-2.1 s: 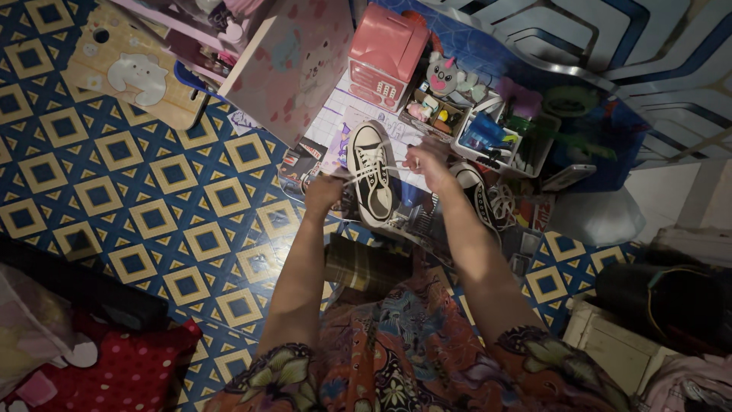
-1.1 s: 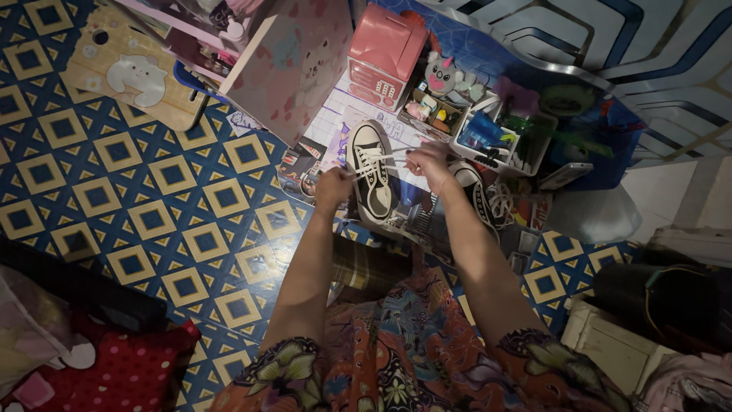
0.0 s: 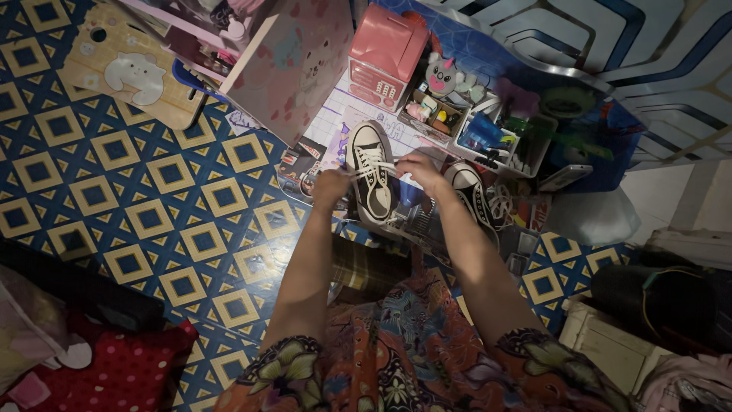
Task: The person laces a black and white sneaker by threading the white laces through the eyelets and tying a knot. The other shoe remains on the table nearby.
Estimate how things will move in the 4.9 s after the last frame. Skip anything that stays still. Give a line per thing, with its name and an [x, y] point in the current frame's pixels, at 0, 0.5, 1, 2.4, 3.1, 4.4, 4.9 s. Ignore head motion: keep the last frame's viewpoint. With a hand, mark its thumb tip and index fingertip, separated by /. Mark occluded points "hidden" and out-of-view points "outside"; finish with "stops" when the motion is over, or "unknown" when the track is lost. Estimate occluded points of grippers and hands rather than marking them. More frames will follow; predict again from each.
left hand: [348, 177]/[344, 180] [356, 182]/[350, 185] [328, 190]/[327, 191] [328, 177]/[326, 166] [327, 173]/[319, 165] [352, 154]/[352, 148] [340, 164]/[340, 153]
right hand: [398, 167]/[397, 167] [391, 165]/[388, 159] [392, 169]/[387, 160] [387, 170]/[386, 166] [388, 162]/[384, 158] [366, 153]/[360, 147] [379, 120]/[377, 117]

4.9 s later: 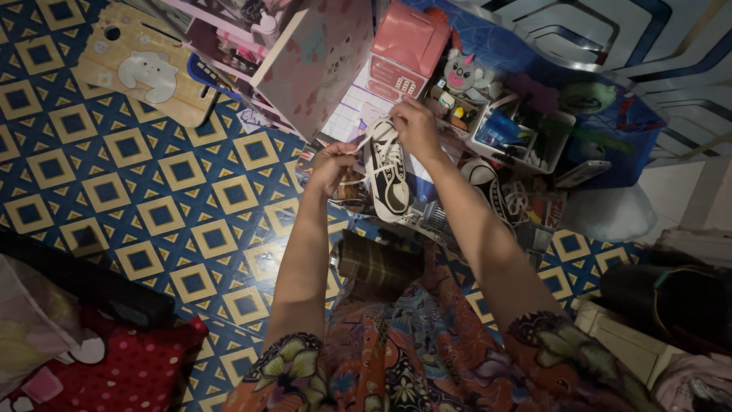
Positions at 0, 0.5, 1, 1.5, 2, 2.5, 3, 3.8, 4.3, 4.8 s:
left hand: [353, 161]/[353, 150] [355, 163]/[355, 159] [365, 168]/[363, 168] [373, 168]/[371, 167] [375, 166]/[372, 168] [371, 163]/[370, 164] [375, 165]/[372, 166] [365, 173]/[366, 170] [356, 170]/[350, 166] [351, 163]/[353, 165]
right hand: [395, 117]/[394, 115] [373, 117]/[369, 111] [391, 168]/[388, 166] [390, 172]/[393, 170] [391, 163]/[389, 164] [388, 165]/[385, 160] [385, 167]/[383, 161] [409, 171]/[413, 172] [400, 173]/[403, 167] [425, 177]/[422, 177]

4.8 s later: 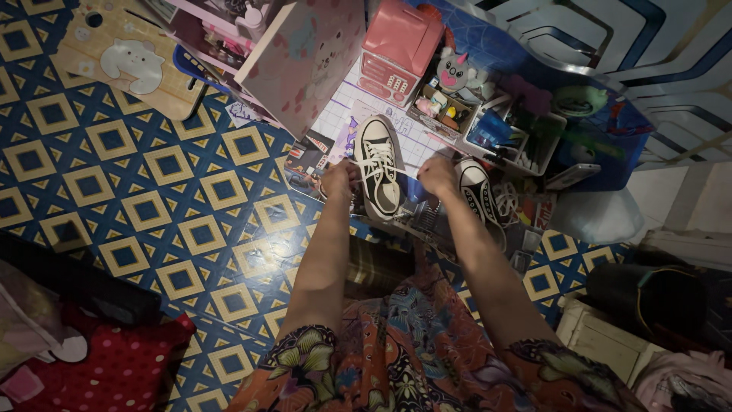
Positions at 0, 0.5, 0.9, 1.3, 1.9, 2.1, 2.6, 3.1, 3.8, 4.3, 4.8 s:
left hand: [347, 160]/[349, 162] [349, 165]/[348, 158] [353, 169]/[348, 161] [362, 165]/[362, 162] [363, 168]/[362, 160] [363, 166]/[364, 159] [366, 168]/[366, 163] [377, 177]/[371, 171] [368, 169]/[366, 171] [365, 167]/[366, 168] [368, 159]/[370, 161]
right hand: [421, 174]/[418, 174] [401, 169]/[400, 166] [404, 170]/[407, 163] [404, 171]/[402, 169] [397, 169]/[398, 166] [409, 173]/[409, 171] [404, 171]/[404, 170] [398, 173]/[401, 172] [405, 166]/[403, 161] [395, 169]/[391, 160] [388, 153]/[387, 149]

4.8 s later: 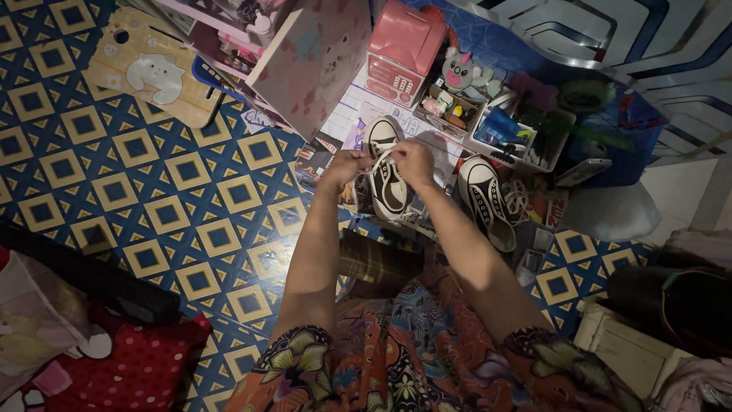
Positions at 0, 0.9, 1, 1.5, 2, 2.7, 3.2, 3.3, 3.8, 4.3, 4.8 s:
right hand: [392, 154]/[391, 150] [388, 155]/[381, 149] [399, 146]/[393, 141] [392, 143]/[386, 143] [404, 128]/[397, 126] [394, 162]/[390, 162] [390, 178]/[388, 172] stops

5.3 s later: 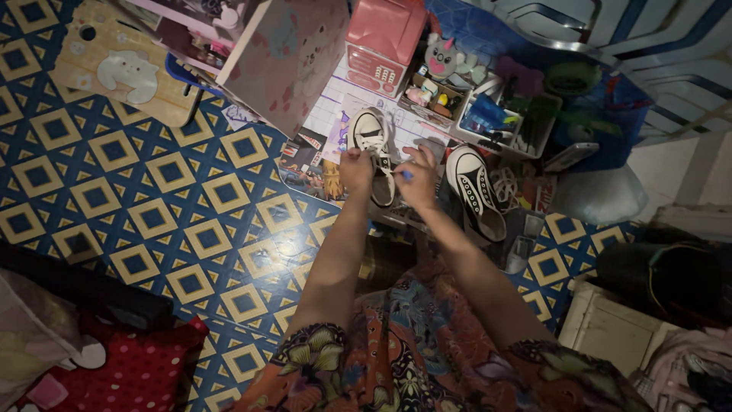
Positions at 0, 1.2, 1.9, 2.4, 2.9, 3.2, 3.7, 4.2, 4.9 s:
left hand: [365, 151]/[359, 153] [360, 150]/[357, 150] [362, 159]/[361, 157] [369, 158]/[365, 157] [380, 173]/[368, 155] [378, 172]/[368, 156] [376, 172]/[368, 157] [371, 169]/[370, 167] [394, 179]/[400, 181]
right hand: [399, 175]/[398, 172] [405, 171]/[404, 169] [409, 162]/[408, 163] [424, 169]/[420, 168] [421, 186]/[423, 190] [423, 188]/[427, 195] [433, 168]/[427, 167] [434, 183]/[429, 183] [415, 159]/[414, 154]

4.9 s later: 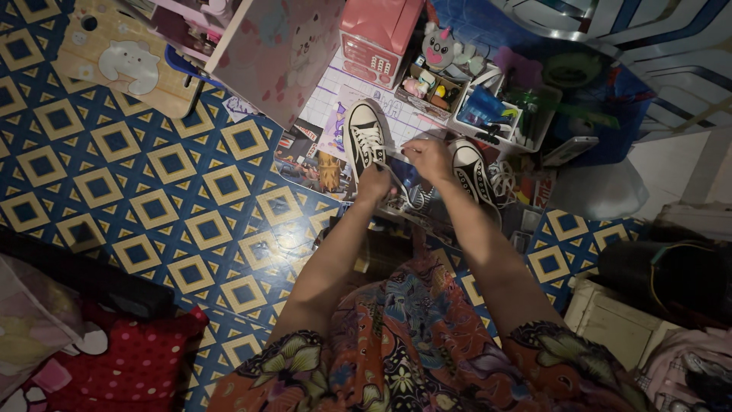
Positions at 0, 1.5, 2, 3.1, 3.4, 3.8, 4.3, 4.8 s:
left hand: [384, 172]/[391, 174] [378, 163]/[383, 163] [380, 163]/[381, 165] [354, 169]/[350, 164] [374, 170]/[370, 165] [368, 172]/[367, 172] [361, 172]/[359, 170] [343, 176]/[344, 172]
right hand: [405, 152]/[404, 146] [385, 152]/[381, 150] [389, 153]/[384, 151] [408, 149]/[412, 140] [396, 153]/[398, 141] [402, 144]/[402, 141] [409, 142]/[406, 133] [399, 152]/[396, 143]

